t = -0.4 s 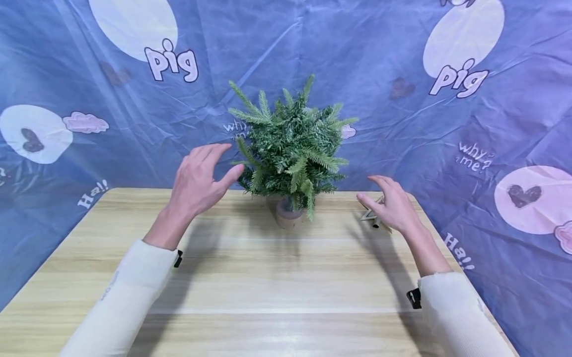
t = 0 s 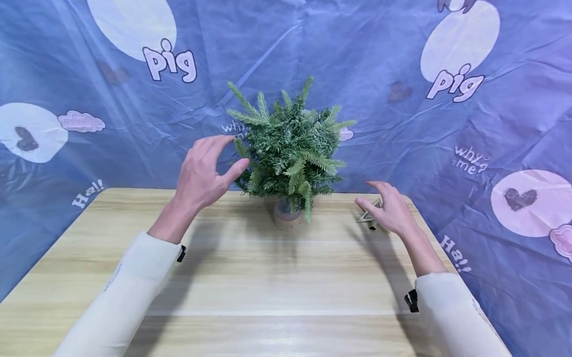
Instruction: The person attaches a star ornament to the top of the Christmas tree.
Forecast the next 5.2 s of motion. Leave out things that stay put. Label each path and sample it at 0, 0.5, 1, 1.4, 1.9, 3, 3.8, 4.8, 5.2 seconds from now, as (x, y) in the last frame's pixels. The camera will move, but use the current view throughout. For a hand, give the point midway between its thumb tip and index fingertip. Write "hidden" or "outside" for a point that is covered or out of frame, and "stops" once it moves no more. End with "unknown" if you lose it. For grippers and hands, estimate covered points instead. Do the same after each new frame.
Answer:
left hand: (244, 148) (250, 139) (262, 133) (278, 133) (288, 134) (296, 133) stops
right hand: (370, 191) (374, 191) (379, 196) (382, 198) (382, 199) (389, 206) (393, 216) (393, 221) (391, 223)

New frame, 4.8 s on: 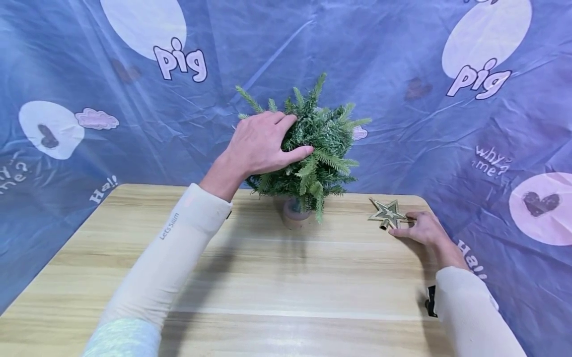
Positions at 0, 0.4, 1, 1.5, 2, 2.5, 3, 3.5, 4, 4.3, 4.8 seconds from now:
gold star tree topper: (388, 214) (387, 218) (387, 217) (388, 212) (388, 208) (388, 201) (388, 192) (387, 184) (388, 176) (387, 171) (387, 165)
right hand: (407, 224) (406, 226) (407, 223) (407, 217) (407, 213) (406, 207) (408, 199) (408, 190) (409, 182) (408, 178) (409, 174)

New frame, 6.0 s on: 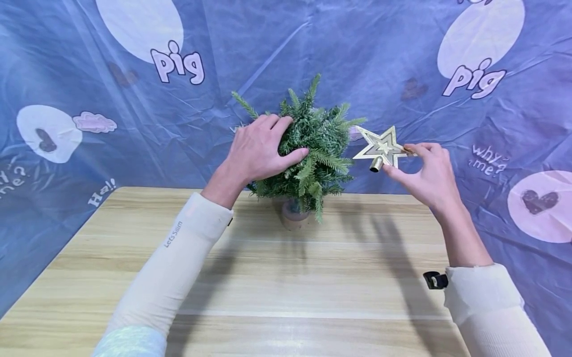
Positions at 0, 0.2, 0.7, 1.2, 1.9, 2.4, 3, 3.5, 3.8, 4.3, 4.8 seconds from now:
gold star tree topper: (382, 148) (382, 143) (382, 134) (375, 123) (367, 113) (357, 106) (353, 97) (352, 83) (345, 78) (340, 74) (333, 73)
right hand: (404, 156) (404, 153) (405, 144) (398, 133) (387, 121) (378, 114) (373, 104) (372, 91) (365, 86) (359, 81) (352, 79)

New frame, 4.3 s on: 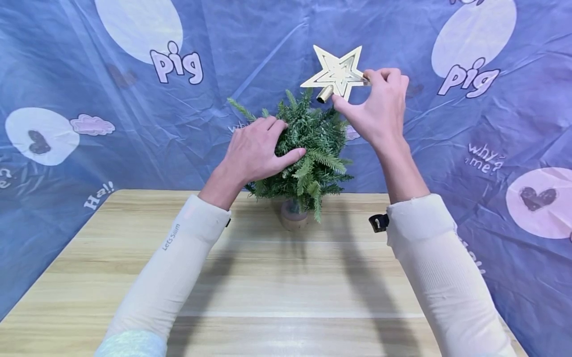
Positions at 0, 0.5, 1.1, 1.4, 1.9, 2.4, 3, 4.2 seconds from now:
gold star tree topper: (337, 73) (330, 72) (326, 70) (323, 73) (322, 75) (317, 80) (310, 80) (303, 77)
right hand: (356, 80) (349, 77) (344, 76) (341, 81) (338, 88) (334, 92) (330, 93) (325, 81)

